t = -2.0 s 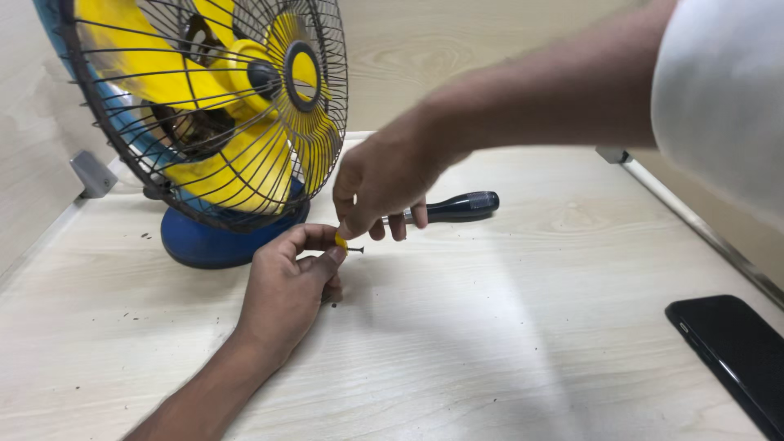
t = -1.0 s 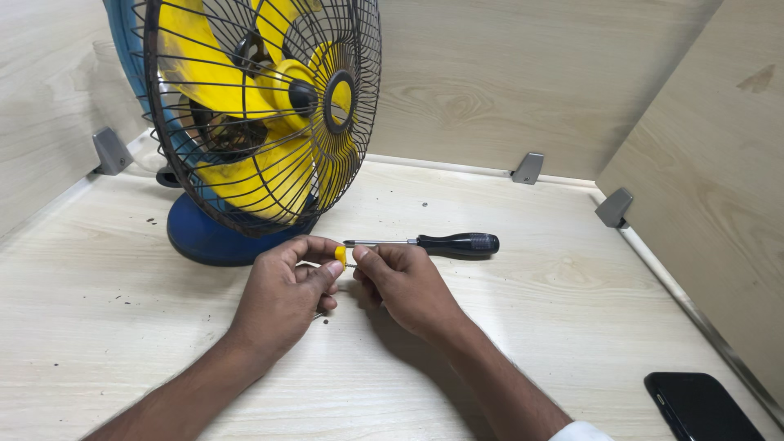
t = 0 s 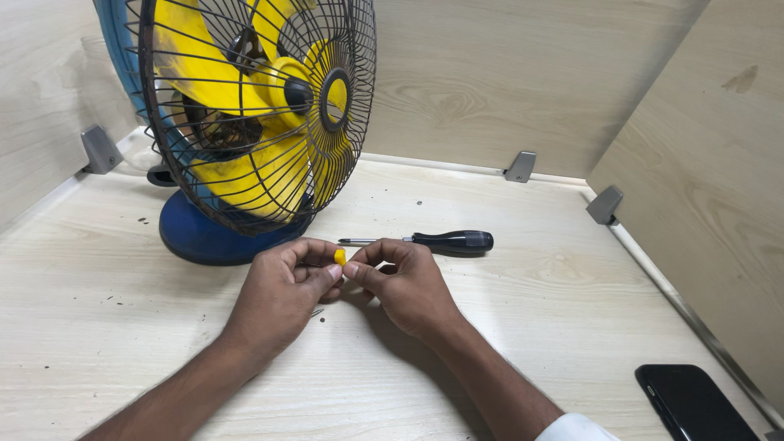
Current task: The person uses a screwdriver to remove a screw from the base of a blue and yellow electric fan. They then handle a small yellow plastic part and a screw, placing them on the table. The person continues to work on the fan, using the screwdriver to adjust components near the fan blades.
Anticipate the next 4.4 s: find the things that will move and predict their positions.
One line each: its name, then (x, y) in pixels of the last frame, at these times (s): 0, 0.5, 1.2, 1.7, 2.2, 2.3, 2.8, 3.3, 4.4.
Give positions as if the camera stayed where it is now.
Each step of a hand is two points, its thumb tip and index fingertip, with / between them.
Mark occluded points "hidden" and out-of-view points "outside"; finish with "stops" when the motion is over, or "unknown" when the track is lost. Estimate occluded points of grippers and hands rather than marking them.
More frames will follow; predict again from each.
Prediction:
right hand: (346, 267)/(350, 271) (352, 250)/(351, 277) (346, 266)/(347, 275) (348, 264)/(349, 274) (350, 267)/(352, 273) (352, 262)/(354, 270) (350, 265)/(353, 274) (352, 267)/(355, 271) (352, 257)/(355, 267)

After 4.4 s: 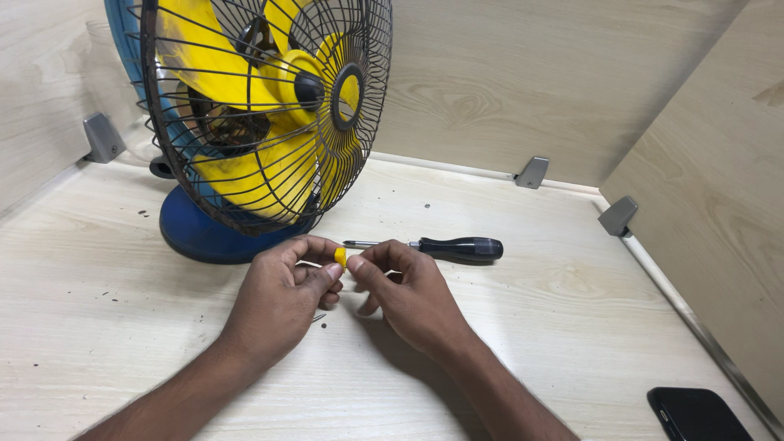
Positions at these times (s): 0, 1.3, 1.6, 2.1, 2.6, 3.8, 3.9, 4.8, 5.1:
small yellow plastic part: (341, 256) (344, 258) (344, 259) (343, 258) (341, 260) (332, 267) (326, 270) (310, 269) (311, 270)
left hand: (337, 267)/(342, 259) (340, 268)/(348, 259) (341, 269)/(347, 261) (341, 270)/(345, 260) (339, 269)/(343, 259) (330, 277)/(336, 271) (324, 282)/(329, 275) (309, 280)/(313, 272) (308, 283)/(313, 274)
right hand: (356, 264)/(359, 274) (345, 281)/(352, 267) (353, 259)/(353, 288) (354, 262)/(354, 282) (357, 254)/(354, 292) (340, 269)/(340, 288) (335, 274)/(334, 289) (319, 280)/(325, 281) (318, 288)/(324, 283)

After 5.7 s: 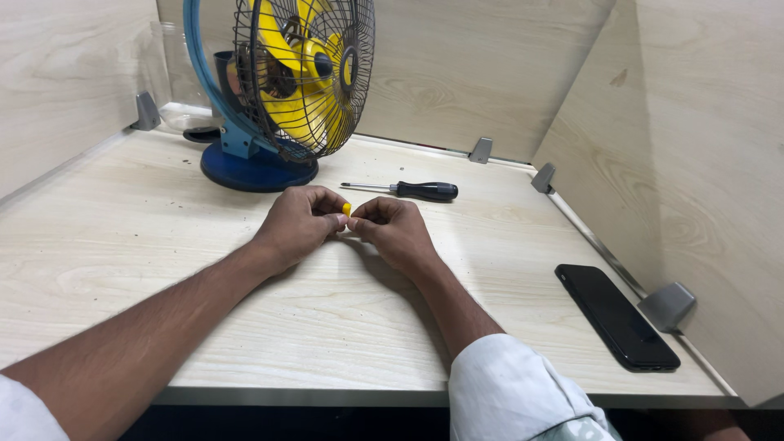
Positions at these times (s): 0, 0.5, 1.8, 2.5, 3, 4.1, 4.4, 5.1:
small yellow plastic part: (347, 209) (348, 205) (363, 207) stops
left hand: (345, 220)/(346, 212) (347, 216)/(350, 209) (363, 219)/(364, 212) stops
right hand: (348, 220)/(352, 218) (358, 217)/(355, 220) (371, 219)/(373, 221) (370, 220)/(375, 221) (367, 223)/(375, 219) (371, 218)/(375, 224) (374, 211)/(376, 223) (373, 221)/(378, 222)

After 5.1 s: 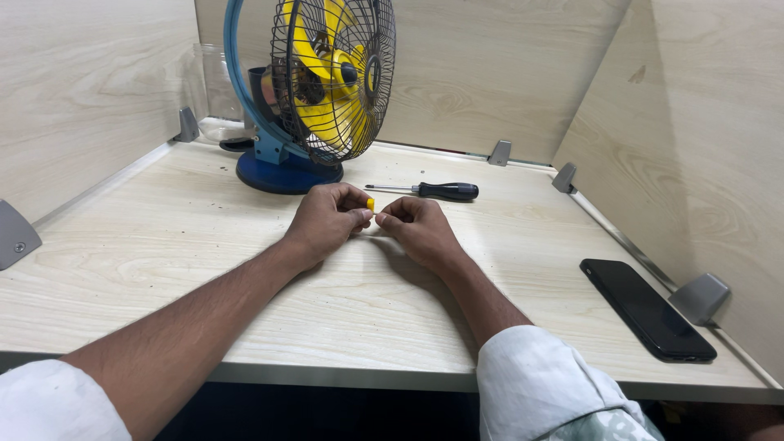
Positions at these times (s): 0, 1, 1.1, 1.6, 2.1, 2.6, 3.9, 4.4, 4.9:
blue and yellow electric fan: (311, 86) (311, 86) (311, 86) (311, 86) (311, 86) (311, 86) (311, 92) (267, 94) (282, 94)
small yellow plastic part: (370, 203) (370, 203) (370, 204) (370, 204) (365, 200) (367, 200) (391, 219) stops
thin dark screw: hidden (375, 214) (375, 214) (376, 215) (391, 205) (404, 213) (405, 191) stops
left hand: (370, 212)/(372, 206) (368, 210)/(372, 206) (371, 212)/(373, 208) (368, 211)/(371, 206) (367, 207)/(366, 204) (369, 206)/(367, 196) (288, 154)/(272, 149) (222, 149)/(224, 161) (259, 146)/(241, 149)
right hand: (378, 216)/(382, 219) (377, 218)/(379, 217) (377, 218)/(377, 215) (378, 220)/(380, 214) (396, 211)/(397, 205) (424, 190)/(448, 170) (415, 192)/(420, 197) stops

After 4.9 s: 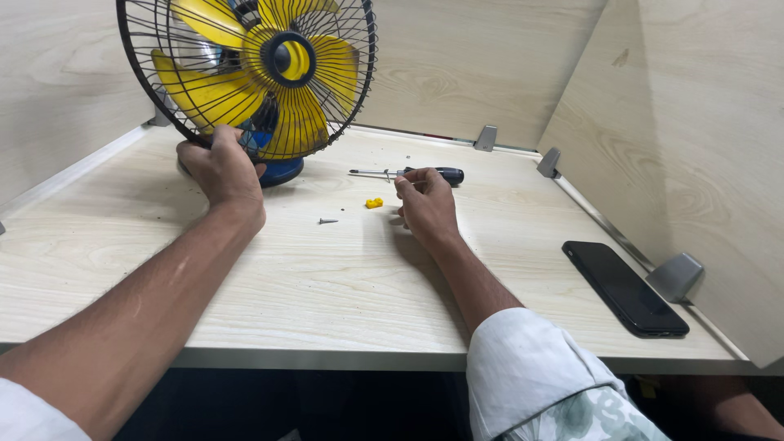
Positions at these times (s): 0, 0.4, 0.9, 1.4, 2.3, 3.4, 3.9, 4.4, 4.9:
blue and yellow electric fan: (254, 74) (290, 85) (308, 113) (282, 109) (259, 120) stops
black-handled screwdriver: (410, 174) (410, 174) (410, 174) (410, 174) (409, 178) (400, 172) (373, 221) (386, 206) (415, 157)
left hand: (233, 129)/(214, 133) (213, 108)/(198, 98) (233, 100)/(234, 96) (251, 124)/(197, 151) (354, 191)/(351, 173) (374, 199)/(374, 174) (376, 192)/(377, 165) (381, 184)/(394, 172) (367, 196)/(365, 176)
right hand: (398, 178)/(405, 181) (391, 179)/(447, 140) (368, 195)/(384, 184) (352, 203)/(362, 193) (421, 197)/(446, 150) (394, 174)/(422, 153) (348, 208)/(364, 191) (357, 190)/(395, 173) (396, 154)/(427, 139)

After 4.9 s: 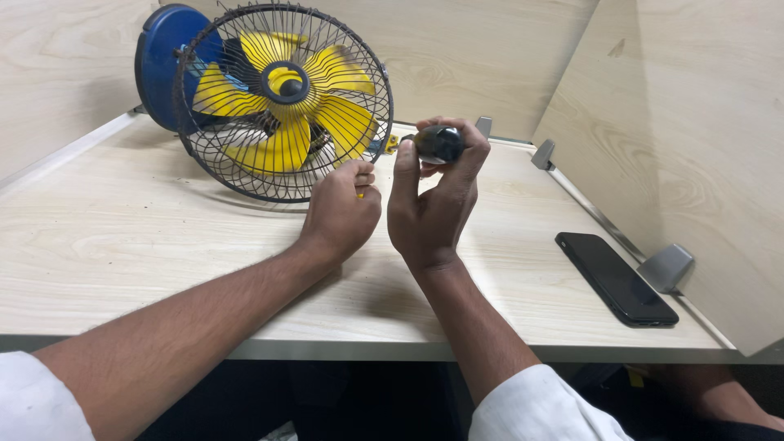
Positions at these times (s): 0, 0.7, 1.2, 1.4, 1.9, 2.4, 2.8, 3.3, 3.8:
black-handled screwdriver: (429, 143) (431, 139) (382, 161) (394, 161) (407, 132) (414, 139) (405, 136) (410, 138) (432, 124)
left hand: (372, 184)/(370, 164) (370, 188)/(331, 100) (345, 167)/(335, 97) (366, 178)/(365, 111) (347, 195)/(349, 119) (344, 186)/(352, 118) (335, 184)/(351, 118) stops
right hand: (407, 141)/(439, 126) (413, 120)/(430, 116) (354, 164)/(386, 133) (368, 157)/(394, 142) (364, 117)/(413, 104) (390, 121)/(388, 120) (420, 105)/(402, 103) (435, 106)/(404, 102) (406, 101)/(431, 97)

